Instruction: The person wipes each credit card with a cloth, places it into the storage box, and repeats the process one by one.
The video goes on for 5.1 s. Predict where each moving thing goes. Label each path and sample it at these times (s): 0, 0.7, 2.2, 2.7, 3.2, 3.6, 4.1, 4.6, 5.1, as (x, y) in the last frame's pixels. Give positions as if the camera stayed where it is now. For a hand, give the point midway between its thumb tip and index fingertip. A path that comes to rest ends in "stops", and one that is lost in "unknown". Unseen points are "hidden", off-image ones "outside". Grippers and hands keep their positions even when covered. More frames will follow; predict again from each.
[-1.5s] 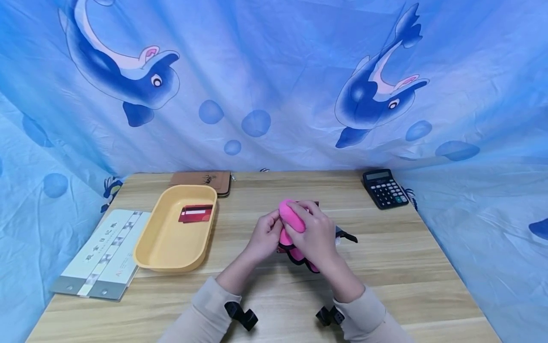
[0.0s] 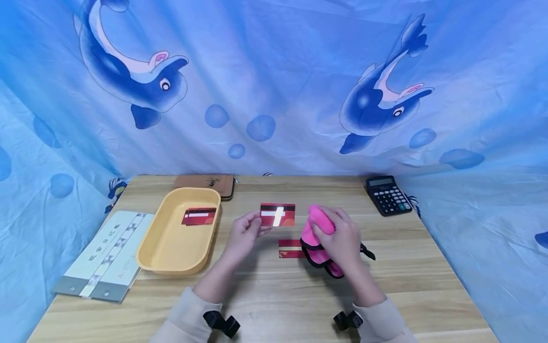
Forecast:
pink cloth with black trim: (319, 237) (335, 239) (334, 239) (333, 240) (335, 240) (333, 243) (337, 246) (332, 252) (332, 253)
red credit card: (277, 214) (218, 197) (198, 223) stops
left hand: (258, 217) (199, 201) (179, 220) (174, 219) (175, 210) (212, 205) (255, 225) (268, 237) (280, 243)
right hand: (310, 216) (328, 215) (329, 215) (329, 216) (330, 216) (328, 219) (331, 223) (326, 228) (326, 230)

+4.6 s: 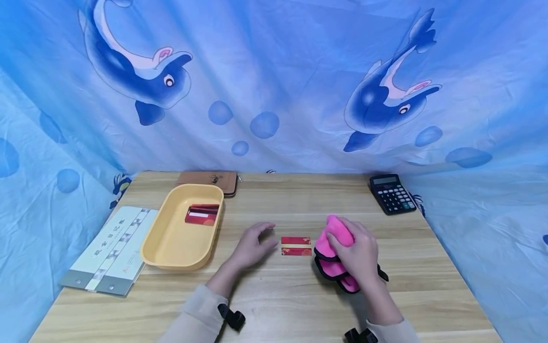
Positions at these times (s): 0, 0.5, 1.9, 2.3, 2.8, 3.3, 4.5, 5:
pink cloth with black trim: (335, 251) (335, 251) (330, 249) (319, 243) (301, 238) (312, 236) (319, 235) (327, 237)
red credit card: (296, 246) (296, 246) (286, 225) (296, 216) (296, 217) (295, 219) (293, 217) (282, 209)
left hand: (270, 234) (283, 241) (270, 222) (278, 215) (290, 219) (279, 217) (272, 214) (264, 215)
right hand: (329, 227) (329, 228) (325, 226) (312, 220) (292, 220) (306, 216) (312, 214) (321, 214)

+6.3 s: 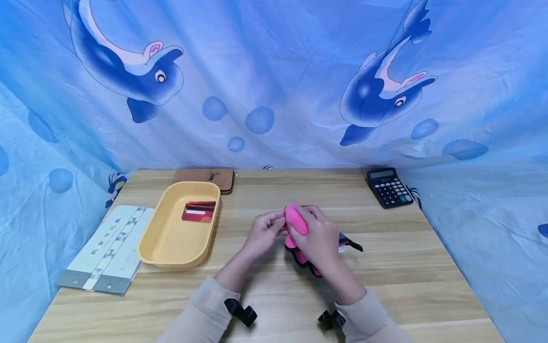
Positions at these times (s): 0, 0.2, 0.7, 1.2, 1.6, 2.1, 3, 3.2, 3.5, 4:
pink cloth with black trim: (296, 235) (293, 237) (310, 232) (292, 237) (306, 232) (325, 231) (339, 231) (339, 231) (338, 232) (349, 228)
red credit card: (286, 212) (288, 213) (293, 214) (291, 216) (290, 217) (255, 202) (197, 201) (200, 206) (201, 209) (203, 210)
left hand: (283, 218) (283, 219) (276, 217) (283, 221) (275, 219) (235, 205) (175, 200) (179, 207) (179, 206) (188, 199)
right hand: (288, 217) (283, 221) (303, 213) (282, 220) (300, 212) (318, 209) (335, 208) (334, 208) (334, 210) (353, 208)

